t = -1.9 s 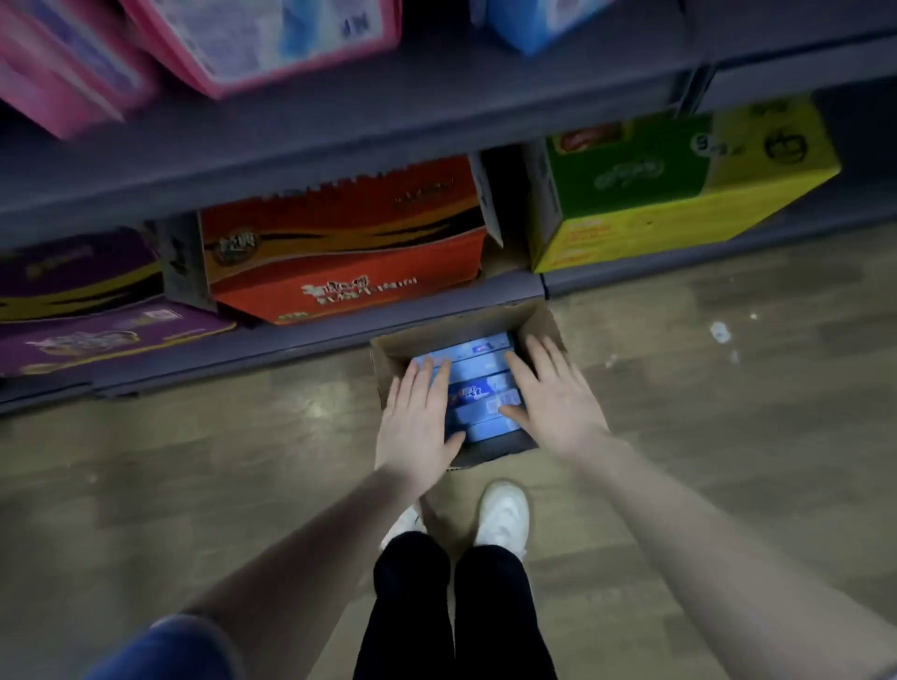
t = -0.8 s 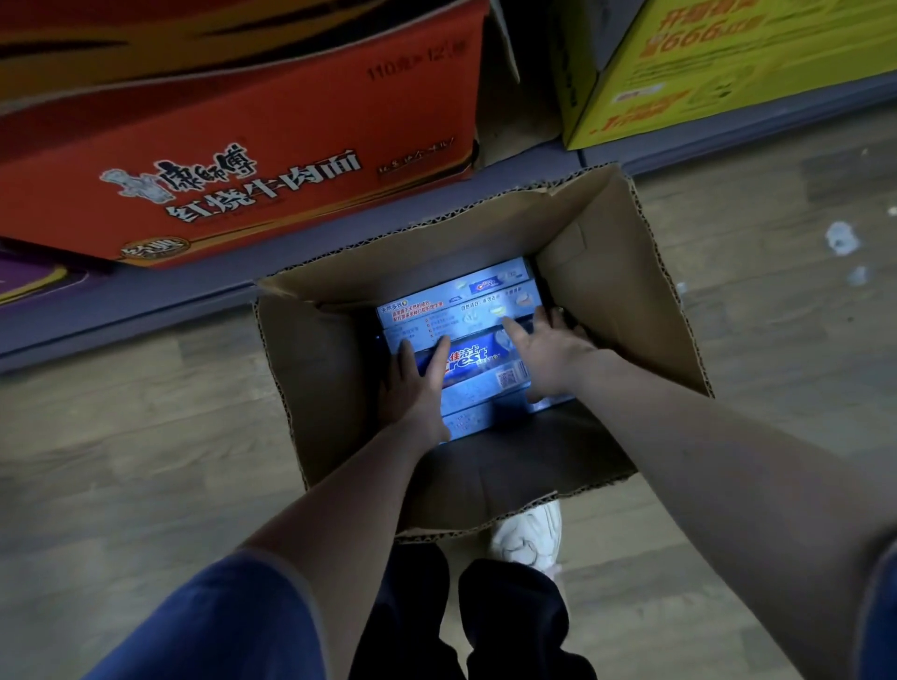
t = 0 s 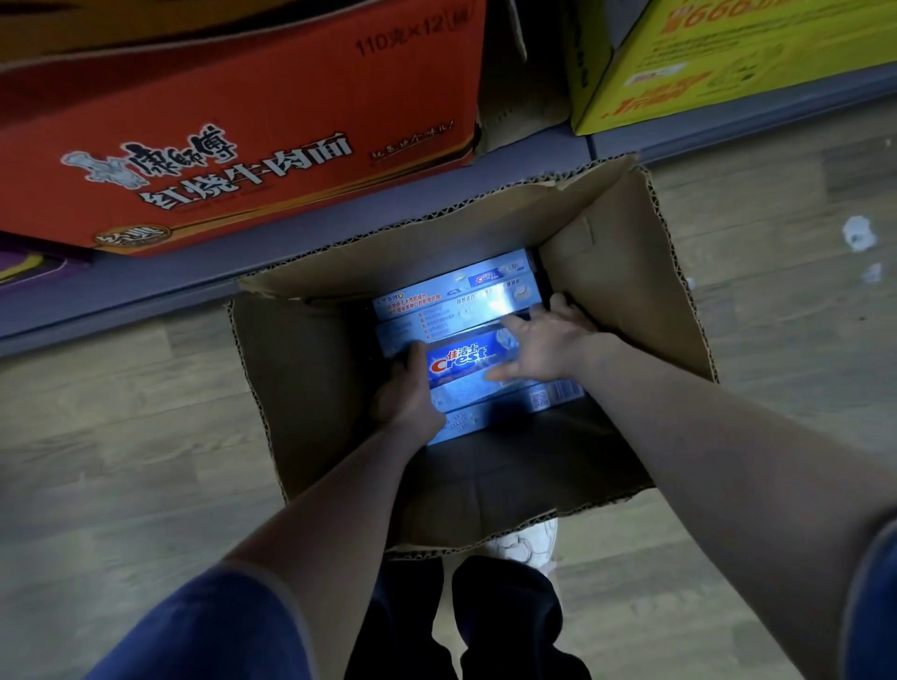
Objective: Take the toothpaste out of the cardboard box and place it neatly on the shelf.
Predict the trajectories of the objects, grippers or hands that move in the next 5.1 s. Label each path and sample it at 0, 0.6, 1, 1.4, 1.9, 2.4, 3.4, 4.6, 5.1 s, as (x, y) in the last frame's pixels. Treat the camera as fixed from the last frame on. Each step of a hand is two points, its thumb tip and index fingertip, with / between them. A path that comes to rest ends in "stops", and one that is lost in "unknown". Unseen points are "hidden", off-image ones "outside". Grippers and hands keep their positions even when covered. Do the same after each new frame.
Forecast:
blue Crest toothpaste box: (467, 356) (471, 355) (475, 366) (476, 365) (490, 376) (482, 353) hidden hidden hidden
blue Crest toothpaste box: (474, 388) (494, 398) (484, 412) (472, 417) (489, 432) (506, 573) hidden hidden hidden
left hand: (438, 413)/(423, 347) (467, 429)/(453, 367) (448, 424)/(431, 375) (466, 437)/(444, 396) (449, 439)/(452, 394) (339, 530)/(401, 374) unknown
right hand: (485, 374)/(504, 318) (503, 362)/(500, 325) (541, 365)/(508, 339) (528, 365)/(510, 324) (568, 374)/(527, 318) (764, 382)/(682, 253) unknown

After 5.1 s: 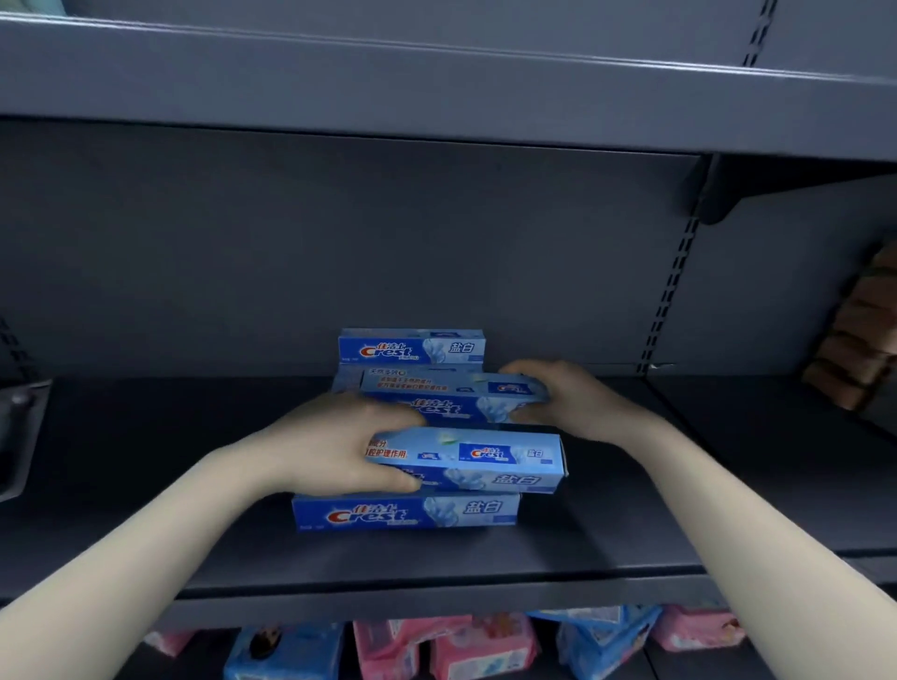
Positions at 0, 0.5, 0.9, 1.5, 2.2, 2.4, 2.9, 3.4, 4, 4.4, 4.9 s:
blue Crest toothpaste box: (454, 395) (418, 384) (419, 381) (420, 375) (411, 357) stops
blue Crest toothpaste box: (465, 461) (463, 444) (461, 442) (453, 431) (440, 424) (433, 422) (419, 412) (420, 410) (409, 415) (413, 405) (415, 384)
left hand: (424, 485)/(420, 459) (421, 461)/(427, 435) (418, 456)/(424, 432) (416, 448)/(416, 426) (402, 434)/(414, 399) (395, 432)/(408, 398) (387, 430)/(393, 405) (390, 432)/(393, 403) (357, 425)/(353, 384) (358, 416)/(353, 374) (359, 394)/(357, 359)
right hand: (510, 415)/(495, 386) (470, 394)/(455, 370) (465, 395)/(466, 356) (470, 379)/(480, 347) (458, 363)/(478, 338) (459, 362)/(478, 338) (484, 339)/(492, 328) (460, 424)/(460, 387) (475, 418)/(474, 387) (481, 407)/(489, 372) (479, 389)/(486, 359)

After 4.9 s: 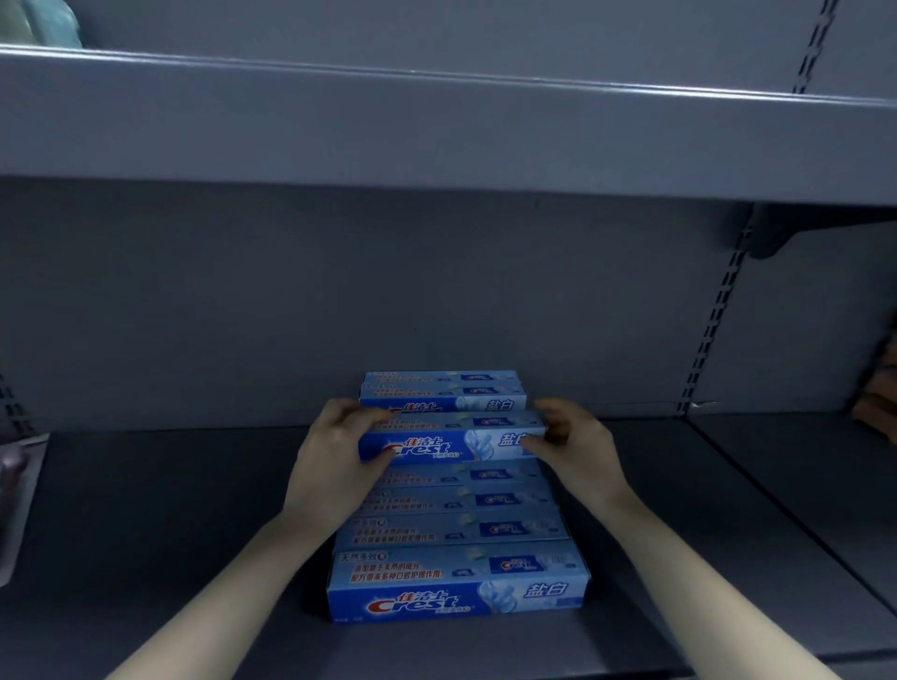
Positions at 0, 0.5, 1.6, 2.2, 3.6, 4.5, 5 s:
left hand: (391, 450)/(387, 410) (388, 433)/(384, 395) (464, 464)/(434, 391) outside/(684, 578) outside outside outside
right hand: (521, 441)/(527, 407) (518, 423)/(520, 389) (560, 455)/(571, 416) outside/(765, 611) outside outside outside

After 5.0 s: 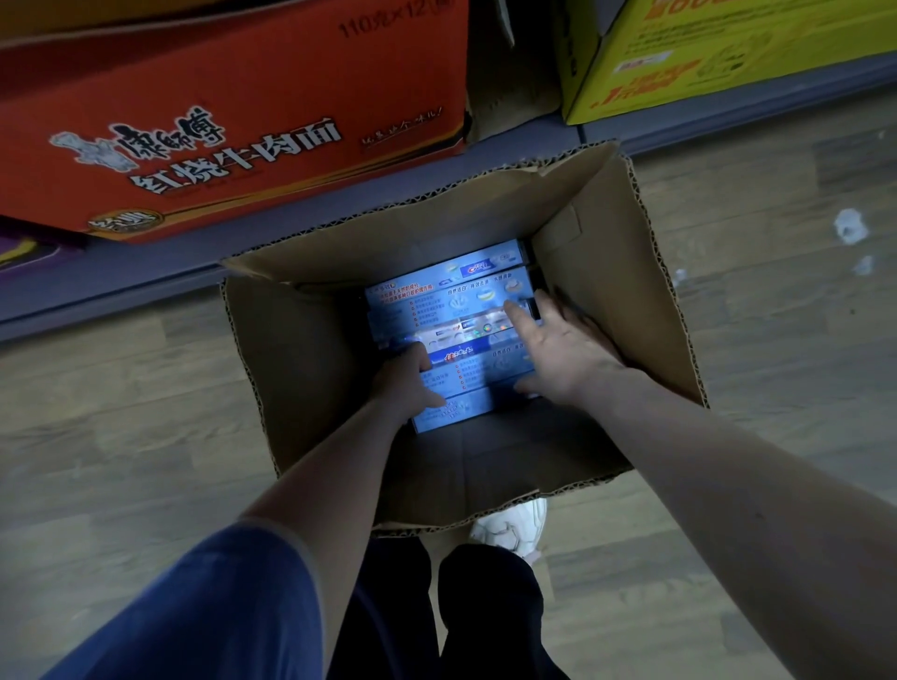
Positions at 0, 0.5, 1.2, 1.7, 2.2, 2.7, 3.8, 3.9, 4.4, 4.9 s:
blue Crest toothpaste box: (474, 370) (473, 371) (471, 334) (466, 339) (465, 354) (422, 330) hidden hidden hidden hidden
blue Crest toothpaste box: (474, 402) (474, 402) (474, 402) (479, 396) (473, 388) (434, 376) hidden hidden hidden hidden
left hand: (442, 404)/(426, 371) (449, 414)/(429, 379) (426, 352)/(405, 305) (463, 413)/(457, 361) (445, 388)/(457, 364) (416, 383)/(412, 355) unknown
right hand: (514, 381)/(505, 295) (516, 379)/(504, 298) (511, 363)/(511, 322) (507, 365)/(505, 317) (506, 373)/(499, 321) (489, 357)/(498, 297) unknown

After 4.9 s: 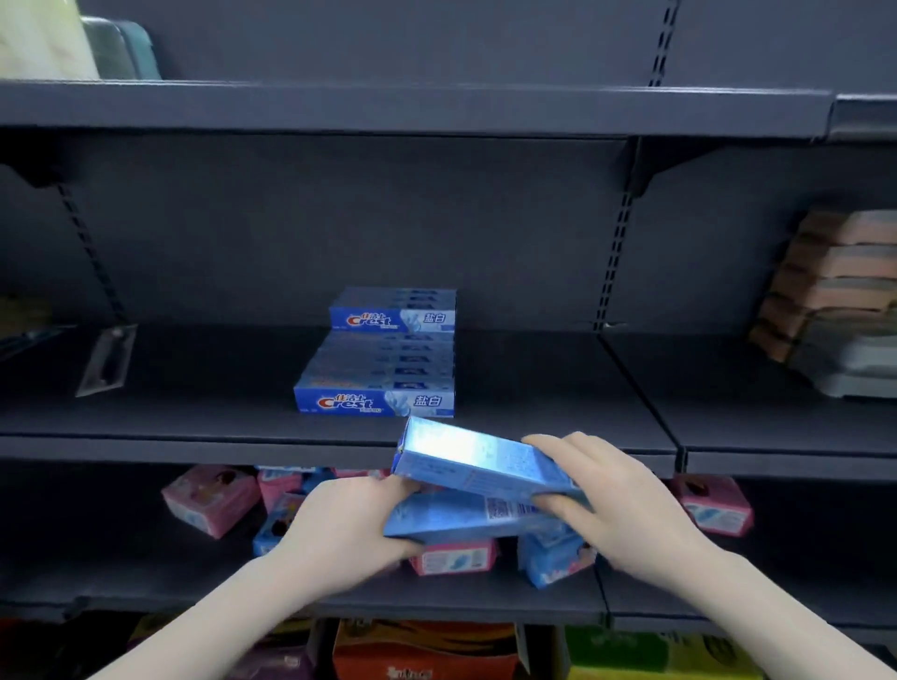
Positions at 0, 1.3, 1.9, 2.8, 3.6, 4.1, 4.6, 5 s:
blue Crest toothpaste box: (488, 461) (493, 341) (483, 341) (489, 339) (502, 345) (489, 346) (403, 348) (374, 355)
blue Crest toothpaste box: (469, 515) (403, 349) (393, 342) (398, 337) (395, 331) (393, 328) (378, 316) (378, 316)
left hand: (429, 529)/(435, 474) (379, 366)/(381, 344) (370, 326)/(389, 327) (373, 345)/(394, 315) (369, 343)/(379, 318) (372, 332)/(376, 309) (359, 365)/(372, 298) (338, 362)/(361, 329)
right hand: (527, 484)/(516, 424) (511, 359)/(518, 326) (500, 360)/(509, 327) (507, 357)/(516, 322) (521, 367)/(531, 330) (510, 367)/(520, 330) (423, 347)/(422, 309) (396, 357)/(393, 324)

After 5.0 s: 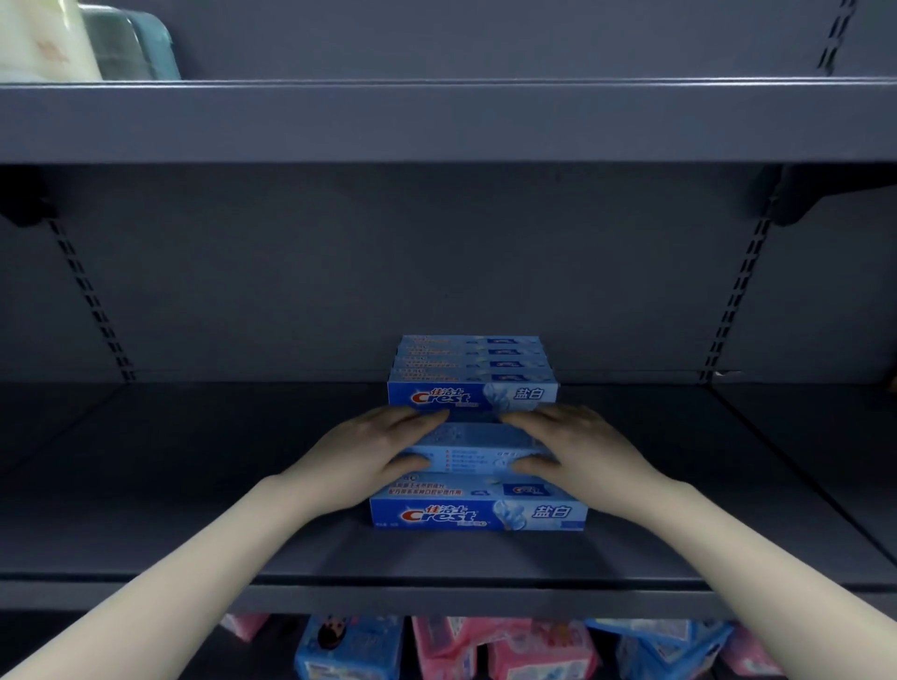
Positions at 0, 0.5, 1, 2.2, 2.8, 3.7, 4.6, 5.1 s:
blue Crest toothpaste box: (474, 446) (477, 440) (475, 439) (480, 450) (478, 453) (476, 422) (476, 407) (474, 408)
left hand: (437, 466)/(448, 405) (418, 446)/(423, 403) (408, 441)/(404, 405) (408, 454)/(403, 423) (390, 468)/(395, 446) (396, 439)/(400, 415) (402, 415)/(403, 391) (400, 414)/(402, 382)
right hand: (505, 449)/(492, 398) (578, 453)/(572, 434) (562, 433)/(562, 417) (556, 449)/(558, 417) (561, 464)/(563, 439) (556, 427)/(547, 404) (554, 413)/(546, 392) (546, 405)/(550, 372)

